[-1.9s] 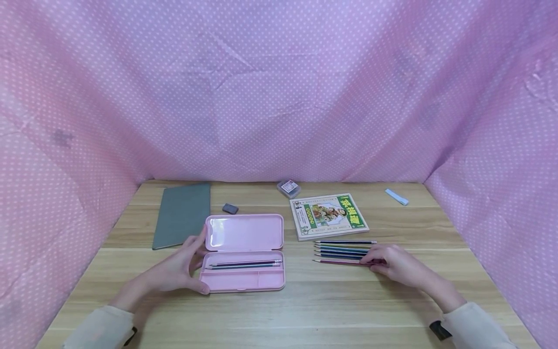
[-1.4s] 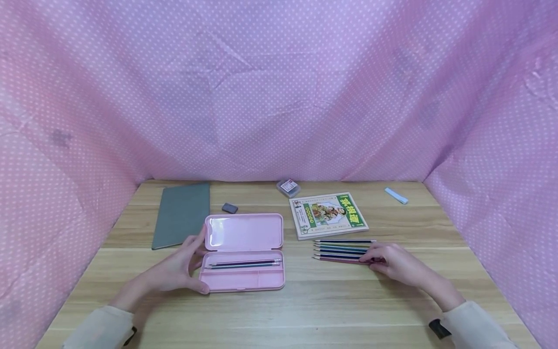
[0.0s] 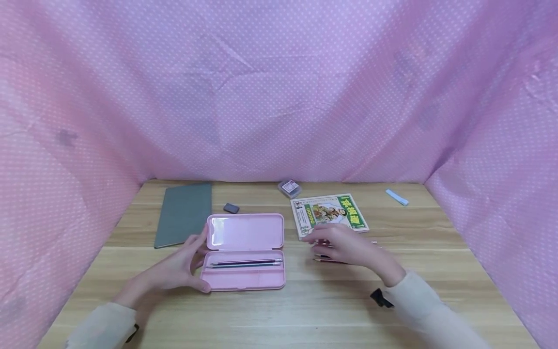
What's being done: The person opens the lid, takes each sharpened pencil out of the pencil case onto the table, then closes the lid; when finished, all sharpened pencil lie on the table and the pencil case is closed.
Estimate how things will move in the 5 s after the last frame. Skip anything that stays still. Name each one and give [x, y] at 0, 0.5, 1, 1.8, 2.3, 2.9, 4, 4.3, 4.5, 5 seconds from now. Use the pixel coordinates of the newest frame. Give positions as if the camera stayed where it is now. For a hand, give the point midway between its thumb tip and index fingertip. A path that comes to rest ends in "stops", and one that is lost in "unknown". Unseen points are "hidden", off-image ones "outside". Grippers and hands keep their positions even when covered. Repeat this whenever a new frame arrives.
teal striped pencil: [245, 265] [245, 265] [245, 265] [245, 264] [245, 264] [246, 265] [245, 260] [251, 254] [263, 248] [307, 234]
right hand: [305, 249] [270, 254] [258, 267] [258, 266] [257, 267] [257, 267] [258, 263] [269, 256] [280, 252] [325, 241]

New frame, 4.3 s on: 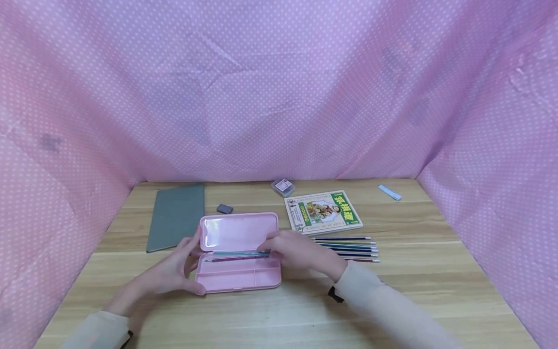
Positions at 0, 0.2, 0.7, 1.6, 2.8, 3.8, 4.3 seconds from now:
teal striped pencil: [244, 254] [256, 248] [300, 233] [348, 249] [345, 264] [344, 265] [349, 268]
right hand: [262, 256] [274, 251] [319, 239] [363, 256] [364, 269] [357, 262] [328, 250]

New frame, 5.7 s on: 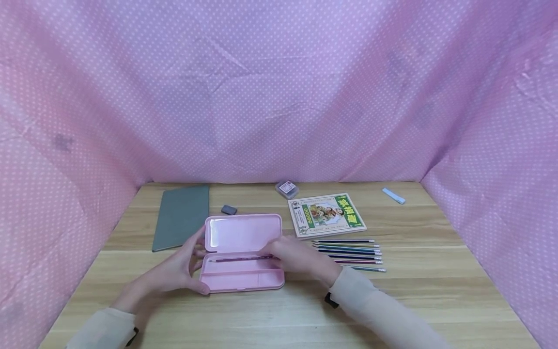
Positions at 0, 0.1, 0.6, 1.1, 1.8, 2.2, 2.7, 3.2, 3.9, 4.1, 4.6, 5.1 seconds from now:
red striped pencil: [244, 259] [244, 259] [245, 261] [245, 262] [244, 264] [244, 258] [277, 247] [329, 265] [347, 273] stops
right hand: [259, 262] [256, 263] [256, 267] [255, 266] [256, 264] [257, 263] [290, 255] [345, 270] [364, 278] stops

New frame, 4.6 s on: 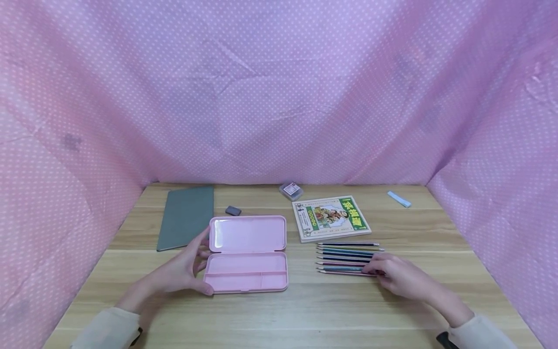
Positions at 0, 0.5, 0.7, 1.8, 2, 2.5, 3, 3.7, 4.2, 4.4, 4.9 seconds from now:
red striped pencil: [353, 273] [353, 274] [352, 274] [370, 278] stops
right hand: [370, 278] [370, 277] [369, 277] [337, 246] [323, 242] [292, 244] [285, 246] [283, 246] [282, 245] [282, 241] [282, 234]

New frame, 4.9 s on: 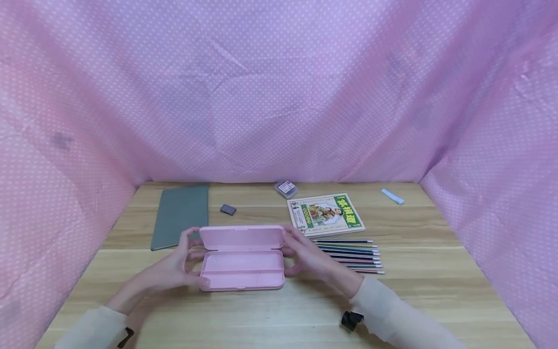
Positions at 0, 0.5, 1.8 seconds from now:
right hand: [277, 232] [272, 254] [272, 263]

